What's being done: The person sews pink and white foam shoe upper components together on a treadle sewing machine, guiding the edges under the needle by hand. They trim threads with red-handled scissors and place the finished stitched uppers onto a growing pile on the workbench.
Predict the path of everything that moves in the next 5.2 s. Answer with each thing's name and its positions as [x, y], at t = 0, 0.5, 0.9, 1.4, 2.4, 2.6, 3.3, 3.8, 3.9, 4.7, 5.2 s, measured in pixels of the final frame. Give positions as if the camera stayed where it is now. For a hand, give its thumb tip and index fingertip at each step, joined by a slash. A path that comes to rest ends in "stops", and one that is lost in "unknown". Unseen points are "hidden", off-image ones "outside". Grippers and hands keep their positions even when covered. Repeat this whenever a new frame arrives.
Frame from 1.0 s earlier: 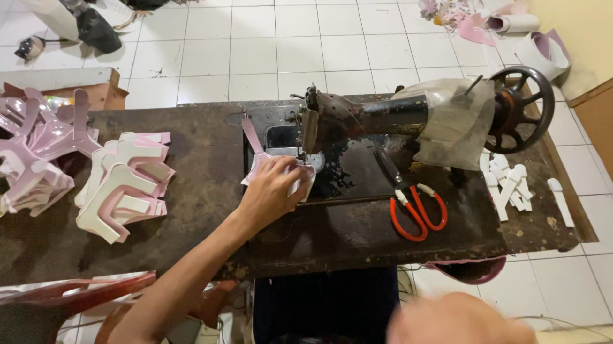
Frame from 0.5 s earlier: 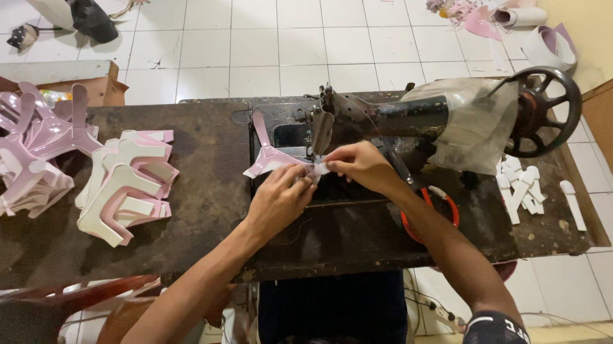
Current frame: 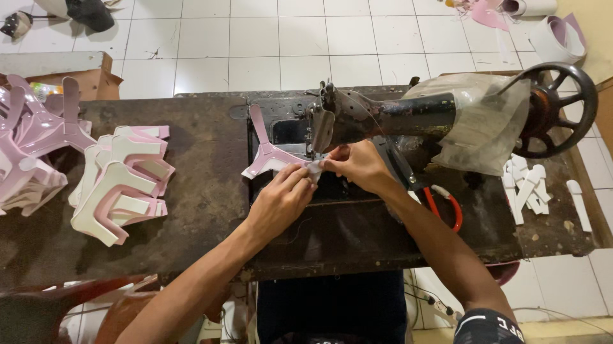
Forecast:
pink Y-shaped shoe upper: [269, 156] [271, 148] [272, 146] [282, 129] [265, 168] [303, 172] [303, 196] [349, 160] [336, 153] [301, 142] [268, 162]
left hand: [312, 190]/[309, 180] [307, 187]/[318, 165] [309, 183]/[318, 162] [297, 176]/[303, 167] [305, 186]/[306, 167] [298, 176]/[304, 162] [308, 175]/[300, 157] [316, 193]/[302, 170] [317, 192]/[302, 173] [303, 174]/[302, 152] [315, 186]/[308, 176]
right hand: [324, 164]/[329, 164] [484, 132]/[494, 125] [572, 77]/[578, 63] [365, 164]/[366, 156] [345, 140]/[342, 135] [344, 141]/[340, 135] [340, 140]/[336, 129] [343, 144]/[340, 142] [344, 145]/[341, 145] [340, 141]/[336, 131] [340, 142]/[338, 142]

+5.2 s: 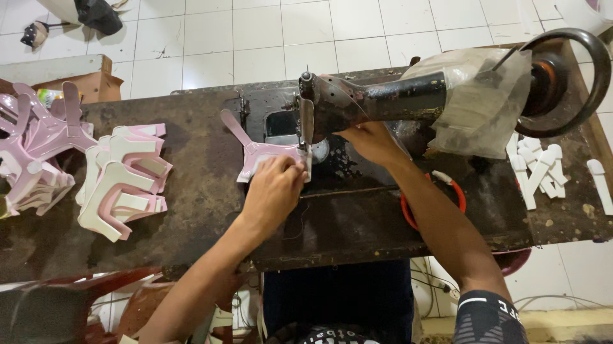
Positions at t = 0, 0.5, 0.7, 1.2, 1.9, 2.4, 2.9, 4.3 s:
pink Y-shaped shoe upper: [259, 154] [261, 171] [258, 147] [260, 125] [253, 124] stops
white and pink foam shoe upper: [112, 177] [112, 177] [112, 177] [112, 177] [112, 177] [120, 173] [326, 229] [300, 211]
left hand: [308, 176]/[301, 166] [319, 170]/[300, 153] [306, 171]/[293, 149] [295, 154]/[293, 139] [208, 164]/[189, 149] [113, 201]/[82, 175] [281, 225]/[293, 210] [288, 203]/[281, 185]
right hand: [336, 130]/[334, 130] [336, 131]/[333, 126] [337, 131]/[335, 132] [500, 110]/[497, 94] [469, 131]/[479, 125] [252, 248]/[252, 213] [299, 195]/[303, 199] [310, 215]/[301, 208]

